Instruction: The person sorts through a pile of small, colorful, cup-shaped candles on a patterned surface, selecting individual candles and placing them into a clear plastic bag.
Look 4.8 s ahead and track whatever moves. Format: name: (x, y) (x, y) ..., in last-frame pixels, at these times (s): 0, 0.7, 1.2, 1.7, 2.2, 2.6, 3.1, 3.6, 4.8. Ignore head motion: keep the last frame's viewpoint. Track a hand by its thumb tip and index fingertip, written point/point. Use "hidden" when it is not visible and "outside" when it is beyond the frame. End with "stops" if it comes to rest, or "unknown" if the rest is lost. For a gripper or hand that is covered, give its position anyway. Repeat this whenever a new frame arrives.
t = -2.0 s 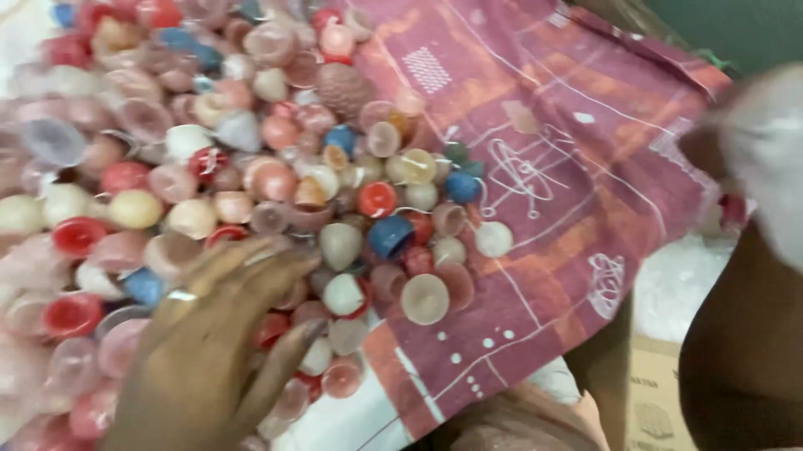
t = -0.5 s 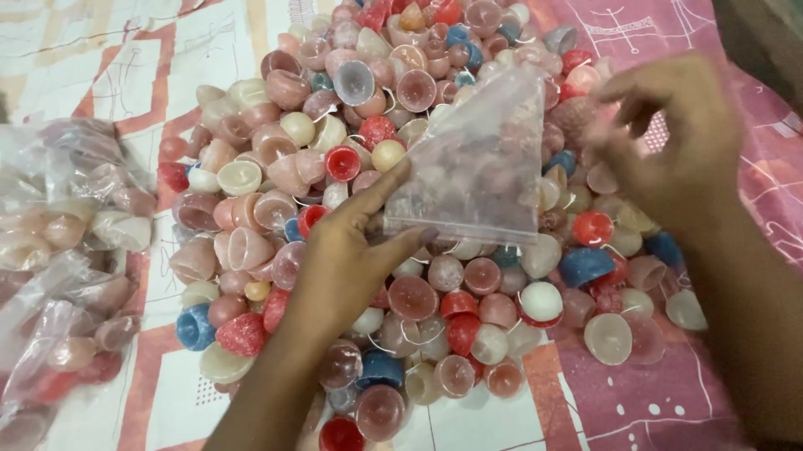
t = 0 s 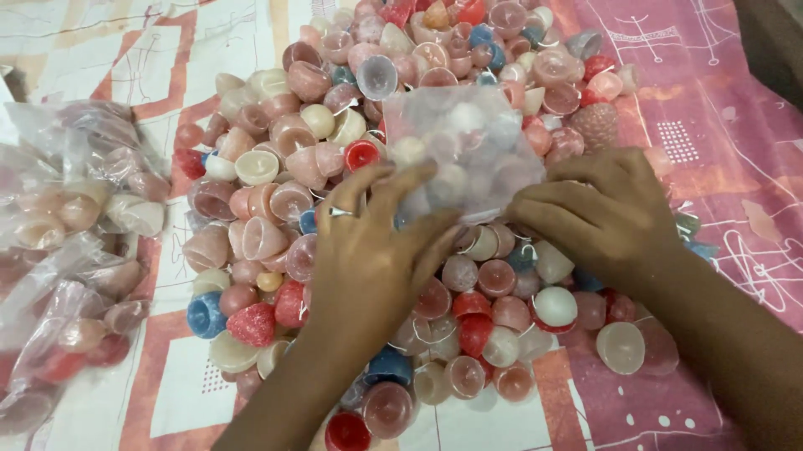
clear zip bag: (462, 157) (465, 185) (466, 171) (486, 190) (460, 174) (391, 66) (431, 91) (483, 153) (498, 154)
cream cup candle: (552, 262) (552, 262) (552, 262) (552, 262) (552, 262) (552, 262) (552, 262) (552, 262) (601, 197)
left hand: (453, 236)/(449, 205) (447, 259)/(446, 247) (408, 232)/(425, 206) (513, 319)/(536, 273) (419, 253)/(444, 189) (318, 145)/(331, 43) (347, 151)/(378, 61) (403, 191)/(447, 119) (419, 208)/(469, 124)
right hand: (511, 230)/(517, 208) (538, 246)/(526, 234) (518, 276)/(519, 257) (526, 303)/(512, 280) (565, 280)/(519, 251) (466, 215)/(437, 179) (491, 193)/(474, 158) (573, 249)/(535, 220) (645, 211)/(620, 147)

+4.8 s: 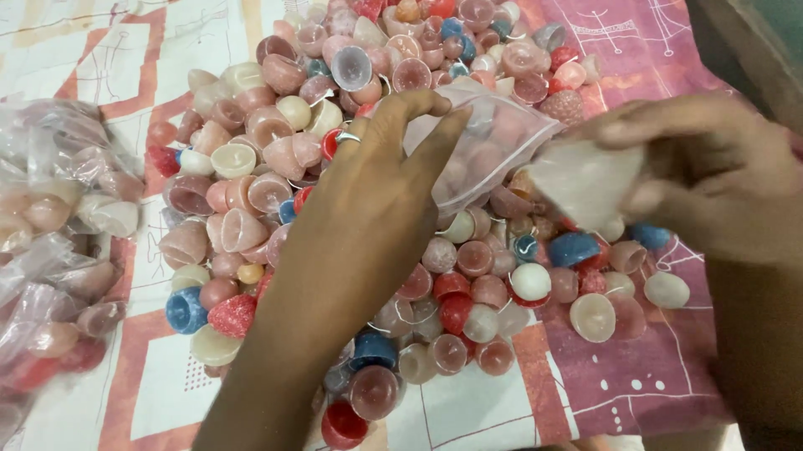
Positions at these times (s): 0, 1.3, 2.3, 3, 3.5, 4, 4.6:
clear zip bag: (483, 144) (466, 142) (423, 105) (454, 139) (463, 134) (458, 133) (454, 133)
cream cup candle: (583, 179) (445, 178) (442, 126) (461, 119) (472, 112) (461, 106) (452, 111)
blue cup candle: (573, 249) (573, 256) (411, 137) (417, 137) (425, 132) (422, 135) (419, 138)
left hand: (408, 199)/(455, 115) (408, 185)/(446, 114) (380, 157)/(410, 57) (385, 180)/(432, 101) (398, 175)/(441, 88) (397, 181)/(430, 93) (391, 177)/(425, 92)
right hand: (621, 195)/(597, 136) (587, 269)/(558, 237) (457, 155)/(440, 103) (664, 164)/(664, 148) (652, 146)/(653, 130) (547, 124)/(542, 99) (502, 141)/(509, 104)

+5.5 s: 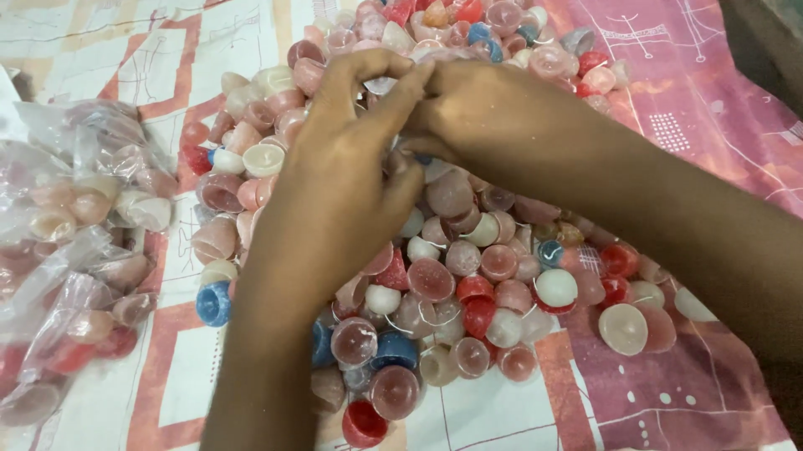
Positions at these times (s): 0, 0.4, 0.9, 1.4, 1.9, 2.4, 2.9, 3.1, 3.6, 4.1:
clear zip bag: (420, 63) (409, 92) (447, 108) (459, 116) (447, 109) (518, 108) (556, 110) (558, 130) (548, 157) (537, 184)
cream cup candle: (442, 109) (432, 107) (441, 108) (456, 112) (457, 151) (458, 184) hidden hidden hidden hidden
blue cup candle: (423, 157) (418, 127) (427, 128) (431, 128) (475, 156) (515, 181) (528, 154) (522, 176) (514, 188) (515, 195)
pale gray cup candle: hidden (390, 133) (405, 142) (413, 146) (413, 135) (449, 147) (484, 158) (483, 173) (478, 187) hidden
dusty pink cup candle: (534, 209) (534, 209) (536, 207) (590, 109) (446, 103) (567, 148) (592, 133) (581, 155) (569, 177) hidden
left hand: (399, 160)/(423, 63) (364, 135)/(377, 37) (384, 160)/(419, 66) (398, 164)/(431, 77) (388, 135)/(421, 93) (402, 61)/(360, 37) (493, 99)/(485, 71) (501, 119)/(487, 112) (494, 132)/(499, 86) (508, 166)/(498, 148)
right hand: (406, 155)/(403, 117) (460, 85)/(454, 57) (546, 231)/(514, 188) (586, 151)/(568, 85) (498, 121)/(511, 64) (643, 26)/(624, 12) (648, 40)/(672, 23) (639, 70)/(669, 32) (609, 165)/(605, 115) (606, 174)/(601, 151)

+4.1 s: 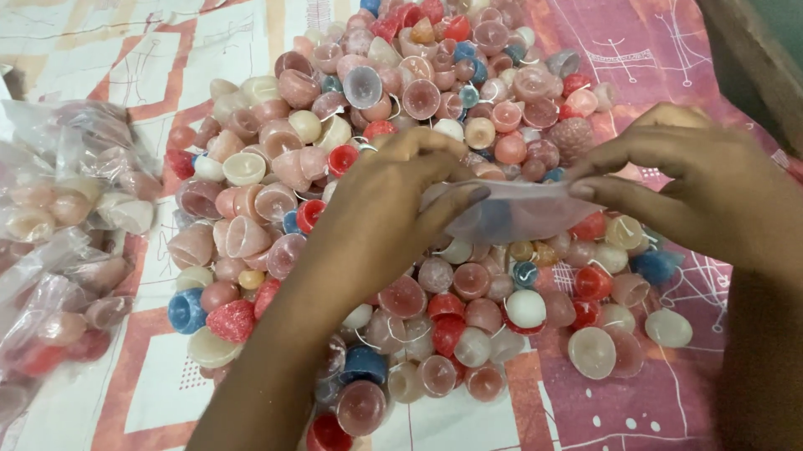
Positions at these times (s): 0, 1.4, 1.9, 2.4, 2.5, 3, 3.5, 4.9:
clear zip bag: (514, 209) (502, 226) (501, 231) (495, 220) (484, 219) (491, 220) (495, 221) (59, 234)
blue cup candle: (493, 219) (500, 212) (503, 210) (473, 233) (467, 234) (470, 235) (473, 235) hidden
left hand: (481, 193)/(474, 175) (479, 224)/(478, 222) (490, 232)/(488, 219) (452, 220)/(464, 209) (439, 221)/(450, 214) (443, 236)/(447, 227) (446, 223)/(448, 211) (148, 249)/(133, 223)
right hand: (584, 201)/(581, 178) (523, 253)/(530, 214) (519, 241)/(531, 215) (509, 214)/(510, 193) (496, 215)/(501, 197) (508, 225)/(514, 205) (517, 213)/(523, 185) (513, 205)/(509, 183)

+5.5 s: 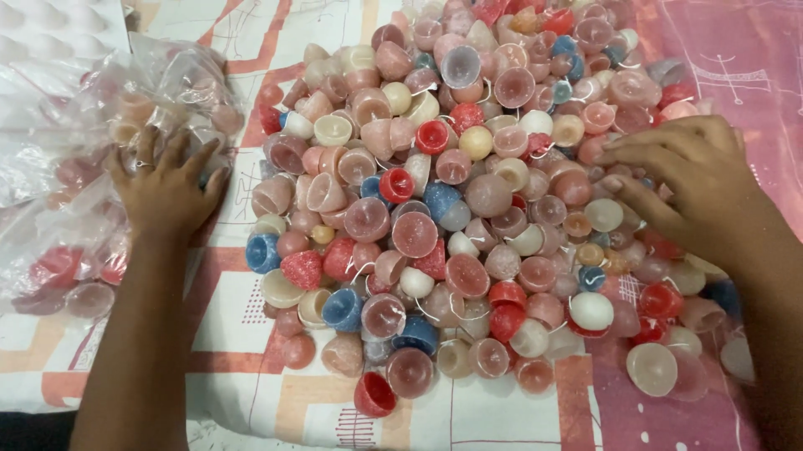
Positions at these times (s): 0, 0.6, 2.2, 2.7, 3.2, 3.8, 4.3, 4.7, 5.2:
clear zip bag: (157, 144) (157, 163) hidden hidden hidden (201, 173) stops
clear zip bag: hidden hidden hidden outside outside (608, 287) (620, 233) (635, 250) (617, 293)
right hand: (610, 193)/(605, 159) (613, 191)/(608, 159) outside outside outside (686, 211)/(677, 208) (728, 165)/(734, 153) (722, 149)/(708, 128) (696, 166)/(697, 170)

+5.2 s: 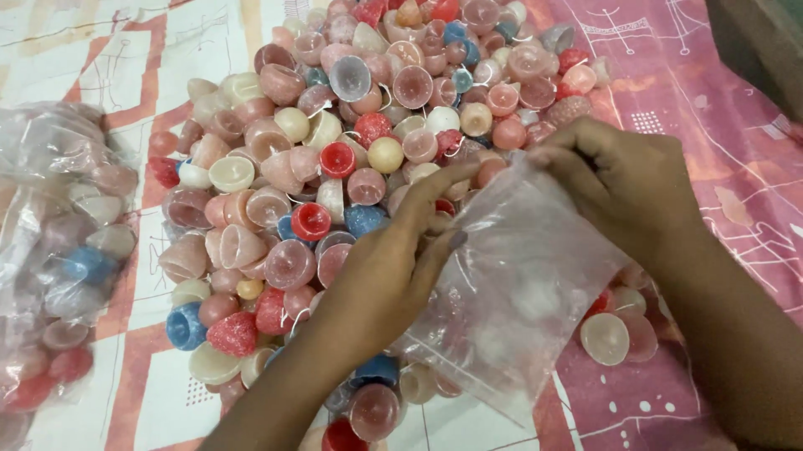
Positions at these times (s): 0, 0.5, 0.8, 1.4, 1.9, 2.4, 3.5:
clear zip bag: (508, 282) (432, 174) (430, 167) (436, 181) (450, 165) (491, 188) (275, 107)
left hand: (459, 247)/(461, 164) (368, 190)/(353, 120) (441, 259)/(431, 230) (413, 227)/(408, 231) (392, 207)/(382, 197) (428, 267)/(448, 207) (212, 179)/(181, 69)
right hand: (543, 153)/(550, 154) (488, 251)/(479, 234) (488, 242)/(494, 216) (503, 256)/(495, 246) (502, 258)/(492, 257) (507, 325)/(495, 303) (508, 166)/(486, 146)

